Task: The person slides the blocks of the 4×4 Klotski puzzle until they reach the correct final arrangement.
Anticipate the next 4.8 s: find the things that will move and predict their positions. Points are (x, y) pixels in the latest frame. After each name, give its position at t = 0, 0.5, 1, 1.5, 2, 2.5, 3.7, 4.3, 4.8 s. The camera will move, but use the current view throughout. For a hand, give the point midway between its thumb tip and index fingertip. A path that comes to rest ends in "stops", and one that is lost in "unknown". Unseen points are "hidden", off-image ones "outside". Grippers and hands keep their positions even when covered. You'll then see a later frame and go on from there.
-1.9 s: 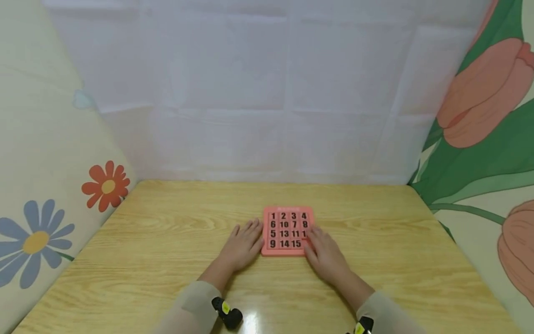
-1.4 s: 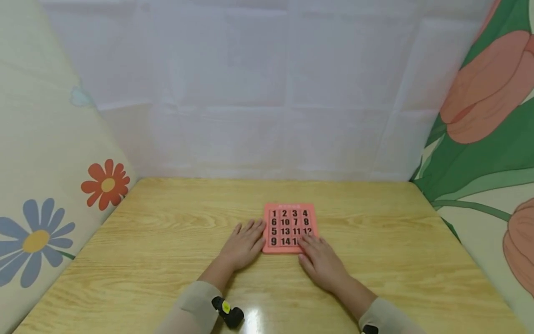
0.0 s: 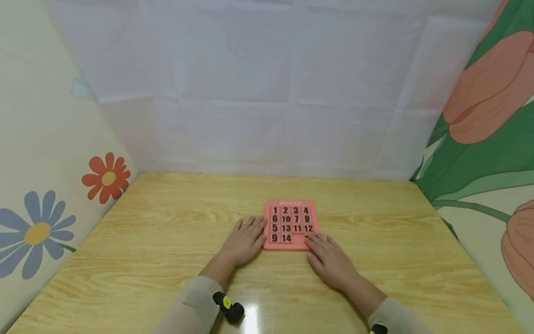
pink number 14 tile: (286, 238) (286, 238) (286, 238) (286, 239) (289, 238) (294, 239) stops
right hand: (288, 245) (286, 245) (271, 245) (266, 245) (269, 245) (273, 245) (277, 245) unknown

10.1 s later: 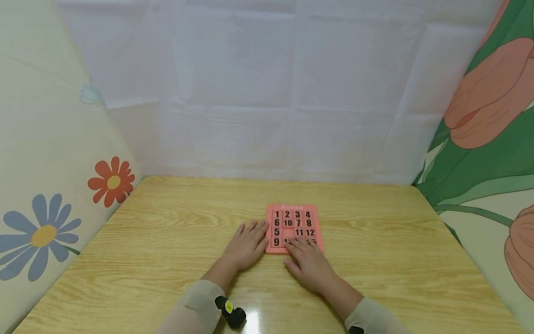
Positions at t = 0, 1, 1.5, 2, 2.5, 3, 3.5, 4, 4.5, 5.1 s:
right hand: (267, 251) (269, 244) (267, 234) (266, 231) (265, 232) (265, 235) (265, 238) stops

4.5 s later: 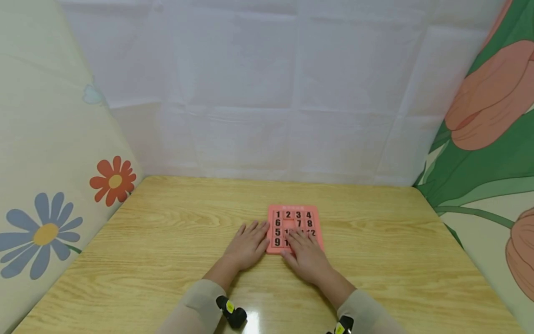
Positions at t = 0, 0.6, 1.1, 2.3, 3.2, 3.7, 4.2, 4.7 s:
pink number 6 tile: (278, 223) (278, 223) (278, 223) (279, 223) (284, 223) (287, 223) stops
right hand: (266, 241) (266, 241) (261, 235) (261, 230) unknown

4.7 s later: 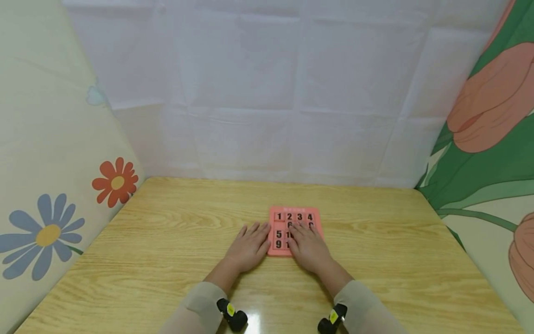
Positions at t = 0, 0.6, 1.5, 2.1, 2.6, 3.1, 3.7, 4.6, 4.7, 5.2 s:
right hand: (271, 232) (264, 237) (262, 237) (262, 234) (262, 232) (262, 230) (264, 230) (269, 239) (269, 241) (266, 249)

